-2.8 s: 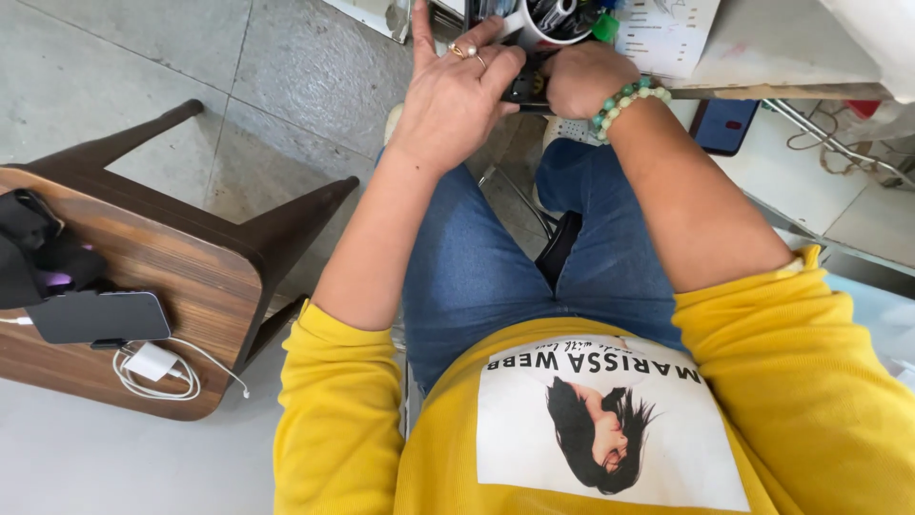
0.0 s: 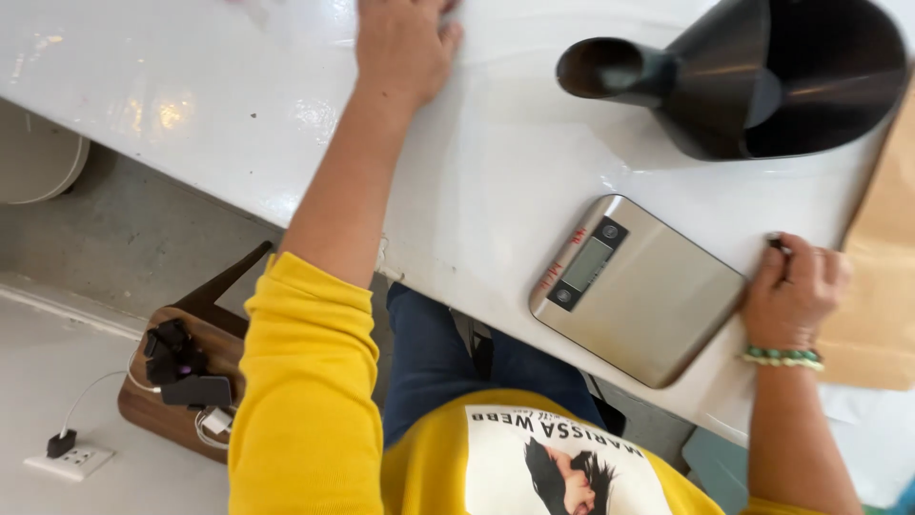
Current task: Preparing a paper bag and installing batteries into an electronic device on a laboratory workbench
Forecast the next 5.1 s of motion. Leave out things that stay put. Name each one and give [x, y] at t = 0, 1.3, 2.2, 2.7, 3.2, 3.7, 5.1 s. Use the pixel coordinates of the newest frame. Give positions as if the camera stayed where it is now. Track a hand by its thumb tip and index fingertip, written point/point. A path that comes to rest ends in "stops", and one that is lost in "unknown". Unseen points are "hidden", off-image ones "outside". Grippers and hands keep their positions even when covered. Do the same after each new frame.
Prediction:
steel digital kitchen scale with black underside: [639, 290] [458, 196] [289, 78] [301, 69] [296, 101] [314, 127] [366, 51]
brown kraft paper bag: [879, 272] [879, 272] [863, 285] [908, 278] [889, 240] [860, 260] [860, 260]
small black battery: [779, 246] [723, 149] stops
left hand: [472, 37]/outside [364, 139]/[380, 143] [217, 140]/[233, 148] [269, 176]/[261, 163] [234, 153]/[165, 118] [218, 140]/[206, 120] [282, 74]/[300, 46]
right hand: [781, 248]/[781, 239] [631, 253]/[665, 226] [847, 249]/outside [881, 267]/outside [847, 261]/[900, 288] unknown

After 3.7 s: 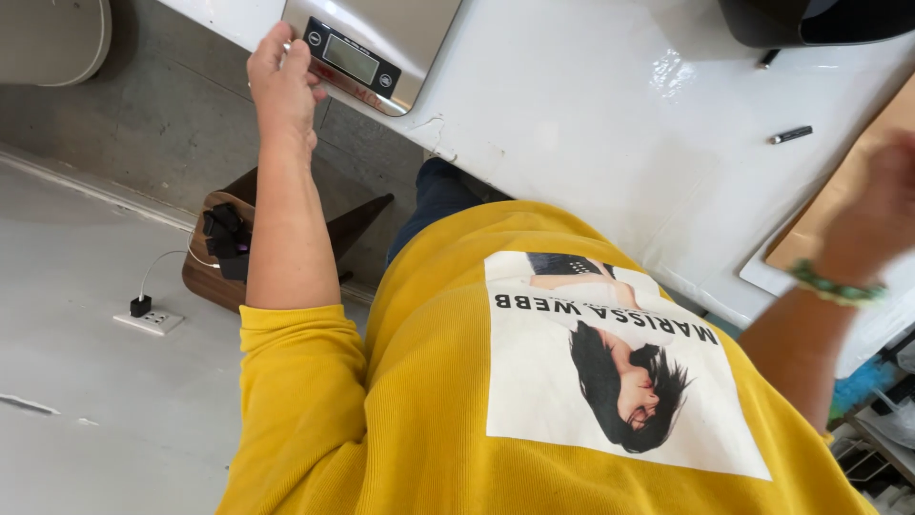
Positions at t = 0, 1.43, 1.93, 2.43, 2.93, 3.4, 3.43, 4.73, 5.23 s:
steel digital kitchen scale with black underside: [379, 31] outside outside outside outside outside outside outside outside
brown kraft paper bag: [865, 179] [865, 179] [865, 179] outside outside outside outside [646, 116] [646, 116]
left hand: [294, 44]/[277, 20] outside outside outside [616, 95]/[650, 71] [699, 152]/[729, 119] [713, 169]/[740, 127] outside outside/[456, 6]

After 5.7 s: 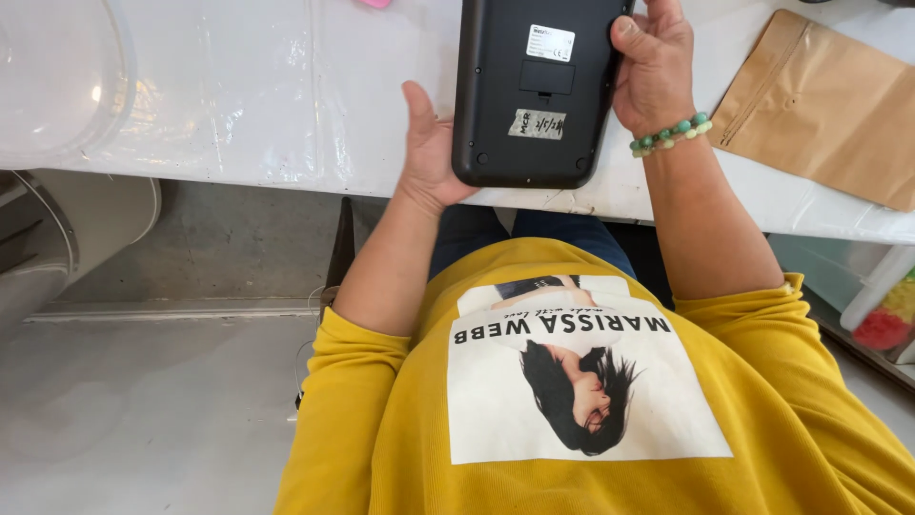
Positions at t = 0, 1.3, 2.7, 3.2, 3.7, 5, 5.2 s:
small black battery: hidden hidden hidden [601, 136] [582, 87] [588, 66] [589, 61]
black battery compartment cover: [546, 77] [543, 72] [662, 66] stops
left hand: [426, 87]/[520, 84] [496, 154]/[497, 106] [497, 129]/[483, 87] [486, 131]/[476, 96] [482, 133]/[475, 96] [482, 135]/[478, 105] [482, 135]/[477, 104]
right hand: [607, 23]/outside [566, 62]/[555, 61] unknown

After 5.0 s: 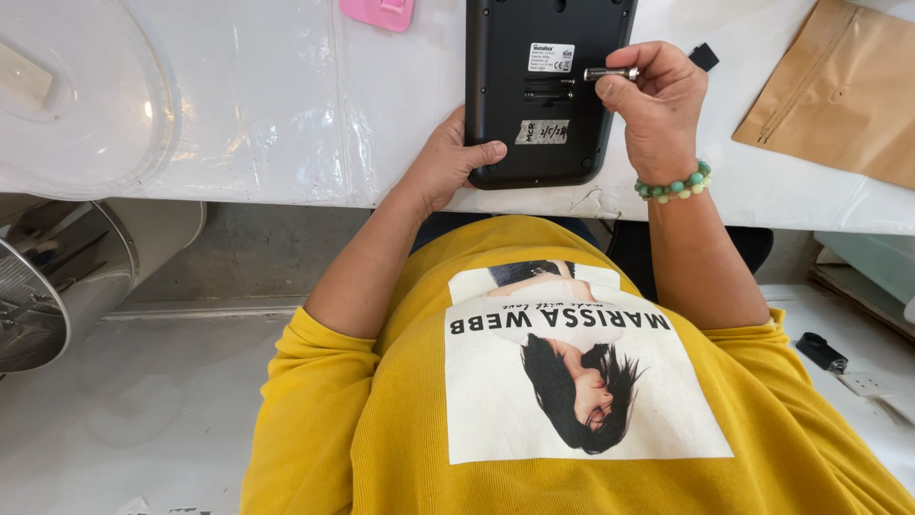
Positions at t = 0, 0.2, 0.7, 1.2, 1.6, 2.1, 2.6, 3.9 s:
small black battery: [610, 73] [611, 69] [539, 78] [533, 83] [547, 77] [540, 78] [534, 80] hidden
left hand: [504, 147]/[499, 116] [504, 146]/[498, 115] [503, 146]/[498, 111] [505, 146]/[498, 109] [504, 145]/[496, 112] [506, 144]/[501, 106] [505, 143]/[501, 98] [509, 138]/[505, 91]
right hand: [600, 76]/[609, 62] [598, 70]/[603, 60] [548, 77]/[548, 73] [550, 75]/[539, 75] [556, 72]/[547, 66] [543, 72]/[531, 77] [541, 75]/[552, 79] [547, 73]/[539, 70]

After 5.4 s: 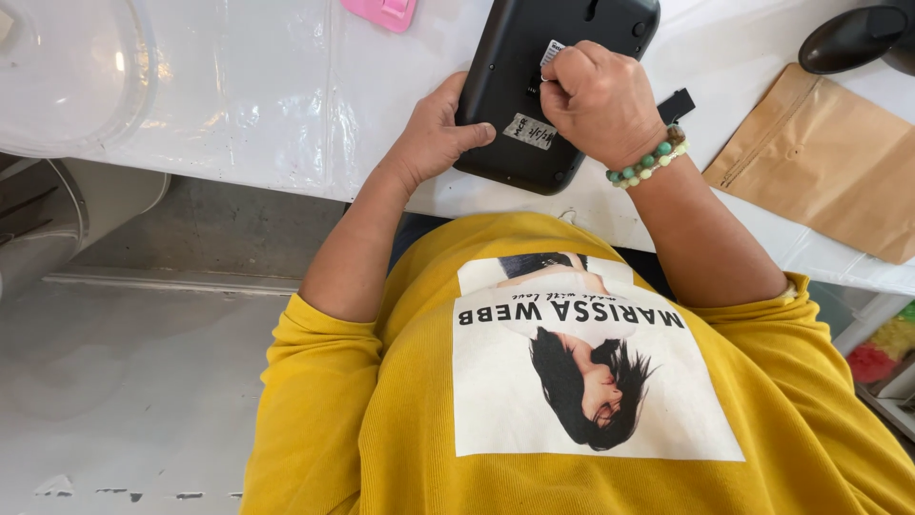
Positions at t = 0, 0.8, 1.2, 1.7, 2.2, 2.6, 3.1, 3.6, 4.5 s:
steel digital kitchen scale with black underside: [555, 80] [559, 90] [552, 86] [547, 84] [547, 84] [543, 89] [535, 108] [532, 115] [534, 115]
small black battery: hidden hidden [567, 81] hidden hidden hidden [547, 115] [546, 124] hidden
left hand: [491, 131]/[495, 76] [491, 131]/[496, 93] [485, 120]/[496, 60] [478, 106]/[493, 24] [478, 101]/[495, 33] [478, 102]/[498, 42] [474, 109]/[509, 46] stops
right hand: [555, 75]/[558, 78] [550, 77]/[559, 92] [568, 69]/[572, 70] [551, 67]/[555, 66] [549, 67]/[556, 70] [548, 71]/[560, 79] [545, 95]/[544, 91] [547, 96]/[537, 98] [538, 110]/[539, 102]

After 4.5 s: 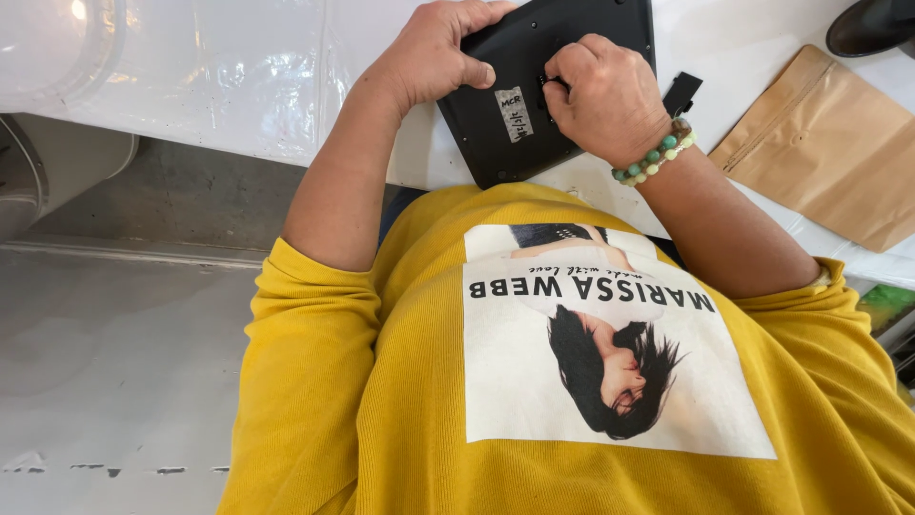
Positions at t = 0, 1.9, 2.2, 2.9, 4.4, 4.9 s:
steel digital kitchen scale with black underside: [549, 86] [546, 83] [543, 89] [533, 93] stops
left hand: [485, 81]/[525, 10] [473, 76]/[505, 8] [478, 80]/[502, 12] [473, 84]/[487, 19] stops

